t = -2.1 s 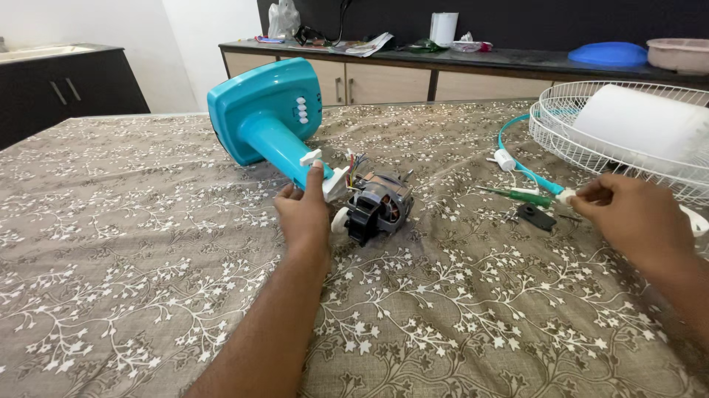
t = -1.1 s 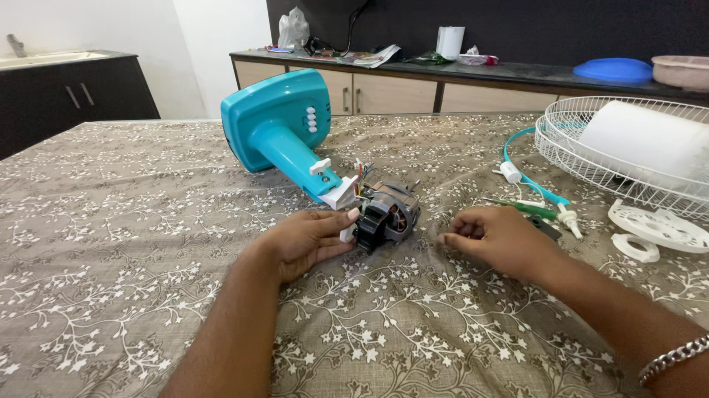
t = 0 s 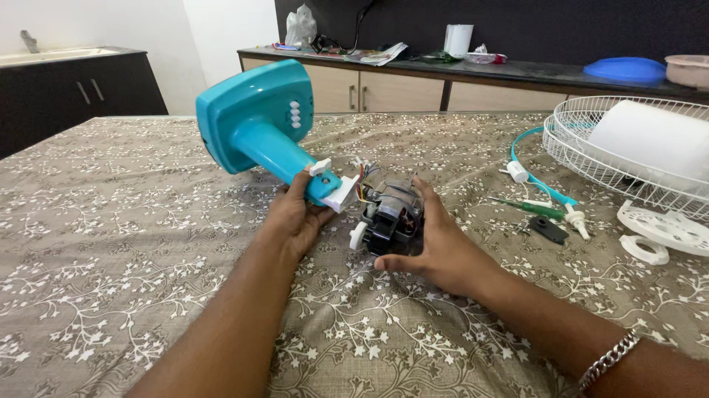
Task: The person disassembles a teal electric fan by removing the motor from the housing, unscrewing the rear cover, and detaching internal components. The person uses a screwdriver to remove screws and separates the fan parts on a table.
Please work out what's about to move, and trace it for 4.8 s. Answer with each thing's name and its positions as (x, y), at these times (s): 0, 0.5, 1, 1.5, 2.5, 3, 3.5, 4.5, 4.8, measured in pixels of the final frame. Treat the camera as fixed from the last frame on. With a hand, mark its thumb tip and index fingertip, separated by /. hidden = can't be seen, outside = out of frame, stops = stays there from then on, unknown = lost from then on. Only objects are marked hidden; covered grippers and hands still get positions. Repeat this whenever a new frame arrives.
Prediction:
teal fan base and stand: (264, 127) (223, 123) (241, 168) (240, 166) stops
grey and black fan motor: (392, 219) (407, 214) (450, 224) (444, 228) (452, 222) stops
white wing knob: (320, 167) (322, 171) (362, 198) (356, 196) (359, 218) (360, 212) stops
left hand: (305, 170)/(310, 173) (309, 176)/(311, 169) (329, 195)/(338, 198) (316, 195)/(318, 176) (312, 189)/(329, 179) (315, 187)/(328, 176) (316, 188)/(327, 178) (329, 196)/(331, 176) (327, 197)/(329, 176)
right hand: (375, 269)/(420, 179) (391, 264)/(417, 166) (445, 274)/(443, 175) (419, 222)/(431, 166) (370, 217)/(351, 209) (365, 223)/(352, 191) (358, 227)/(373, 197) (364, 212)/(360, 186) (359, 227)/(355, 209)

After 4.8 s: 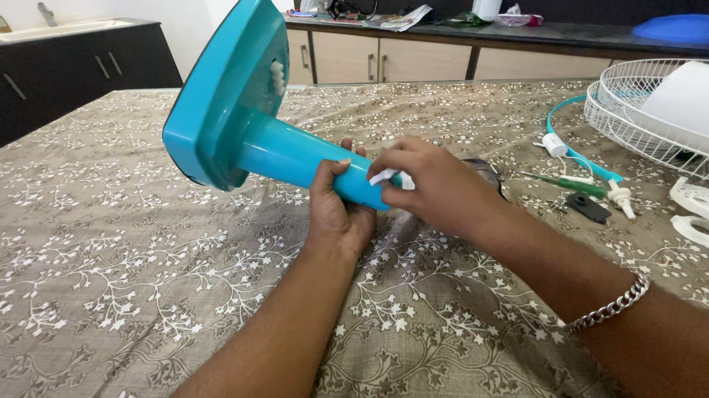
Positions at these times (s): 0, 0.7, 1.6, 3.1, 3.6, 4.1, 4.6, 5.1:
white wing knob: (383, 176) (382, 176) (385, 178) (378, 173) (480, 128) (624, 177) (620, 180) (615, 184)
left hand: (344, 164)/(346, 143) (341, 165)/(341, 144) (343, 166)/(340, 145) (343, 167)/(343, 146) (342, 166)/(339, 146) (342, 165)/(336, 146) (333, 152)/(339, 146) (330, 152)/(339, 140)
right hand: (377, 195)/(373, 176) (390, 169)/(380, 146) (389, 169)/(370, 158) (380, 182)/(362, 172) (462, 142)/(456, 125) (606, 191)/(604, 184) (570, 181)/(567, 146) (467, 246)/(464, 179)

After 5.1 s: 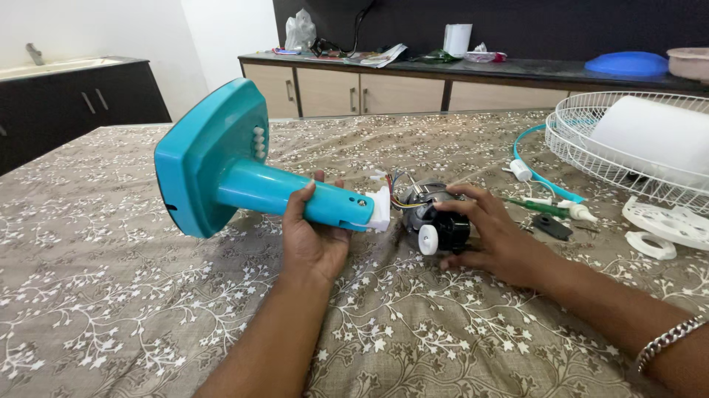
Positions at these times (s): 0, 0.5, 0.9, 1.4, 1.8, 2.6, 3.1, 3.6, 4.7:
teal fan base and stand: (235, 174) (233, 132) (233, 107) (220, 183) (215, 189) (222, 190) (219, 191) stops
grey and black fan motor: (435, 218) (451, 179) (487, 158) (455, 199) (442, 207) (430, 220) stops
green screwdriver: (538, 206) hidden hidden hidden hidden (498, 200) (479, 140) (411, 139) (405, 155)
left hand: (308, 185)/(317, 173) (330, 155)/(331, 143) (359, 112)/(338, 112) (341, 144)/(313, 161) (328, 150)/(318, 172) (327, 169)/(325, 170) (314, 173)/(320, 177) (315, 172)/(345, 165) (321, 172)/(344, 172)
right hand: (439, 269)/(433, 206) (472, 185)/(481, 139) (516, 105)/(495, 102) (459, 153)/(442, 171) (448, 163)/(434, 182) (506, 208)/(514, 201) (477, 142)/(474, 143) (403, 140)/(405, 126) (394, 157)/(403, 148)

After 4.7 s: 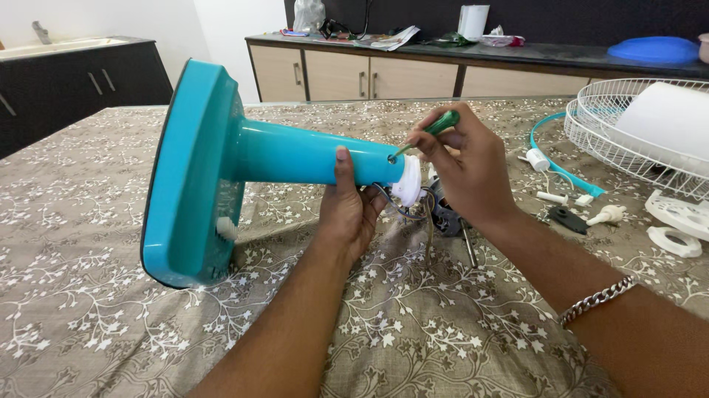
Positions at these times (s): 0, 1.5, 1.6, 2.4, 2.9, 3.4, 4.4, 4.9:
green screwdriver: (430, 132) (427, 130) (425, 128) (425, 133) (416, 144) (422, 140) (414, 130) (406, 155)
right hand: (415, 136)/(424, 126) (415, 129)/(428, 99) (416, 128)/(420, 99) (485, 79)/(455, 112) (470, 66)/(451, 125) (451, 100)/(430, 99) (433, 97)/(417, 76) (451, 123)/(441, 138)

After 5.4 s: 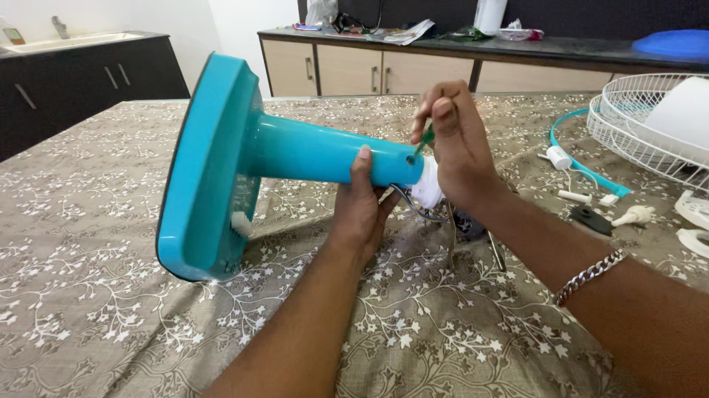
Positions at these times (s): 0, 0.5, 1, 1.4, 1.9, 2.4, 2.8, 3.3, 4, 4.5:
teal fan base and stand: (246, 160) (243, 144) stops
green screwdriver: (427, 138) (432, 131) (434, 136) (422, 150) (433, 151) stops
left hand: (365, 150)/(377, 152) (359, 150)/(374, 155) (391, 157)/(385, 154) (388, 156)/(380, 160) (387, 161)/(388, 171) (386, 164)/(388, 172) (390, 169)/(390, 173) (390, 169)/(387, 170) (389, 169)/(390, 171) (387, 168)/(391, 175)
right hand: (446, 99)/(431, 114) (445, 122)/(441, 86) (431, 145)/(436, 104) (424, 159)/(424, 127) (425, 156)/(429, 127) (431, 144)/(436, 106) (430, 151)/(437, 111) (434, 157)/(433, 125) (437, 159)/(435, 128) (433, 155)/(435, 122)

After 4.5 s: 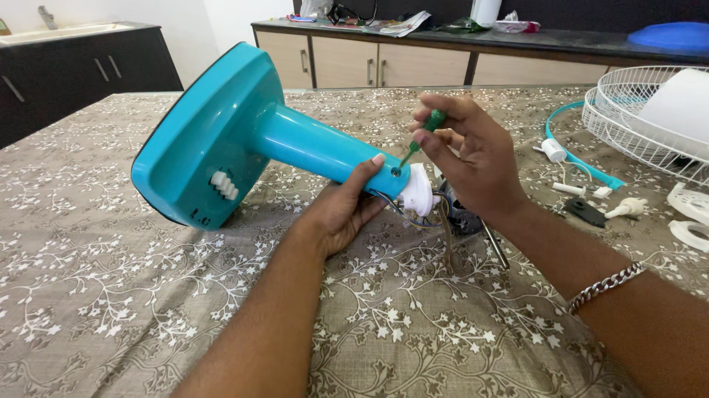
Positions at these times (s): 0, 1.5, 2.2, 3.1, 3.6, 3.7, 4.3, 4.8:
teal fan base and stand: (234, 137) (235, 138) (236, 139) (237, 139) (237, 139) (237, 139) (251, 143) (257, 146)
green screwdriver: (421, 136) (422, 139) (424, 138) (422, 141) (422, 138) (424, 137) (432, 127) (458, 131)
left hand: (377, 158)/(382, 165) (377, 159)/(379, 165) (377, 158)/(381, 166) (376, 158)/(381, 168) (377, 156)/(386, 170) (376, 157)/(386, 170) (374, 154)/(391, 178) (376, 151)/(372, 195)
right hand: (421, 144)/(423, 110) (428, 139)/(424, 106) (427, 140)/(424, 101) (426, 146)/(421, 111) (418, 143)/(418, 109) (425, 140)/(425, 103) (437, 123)/(441, 89) (460, 101)/(462, 83)

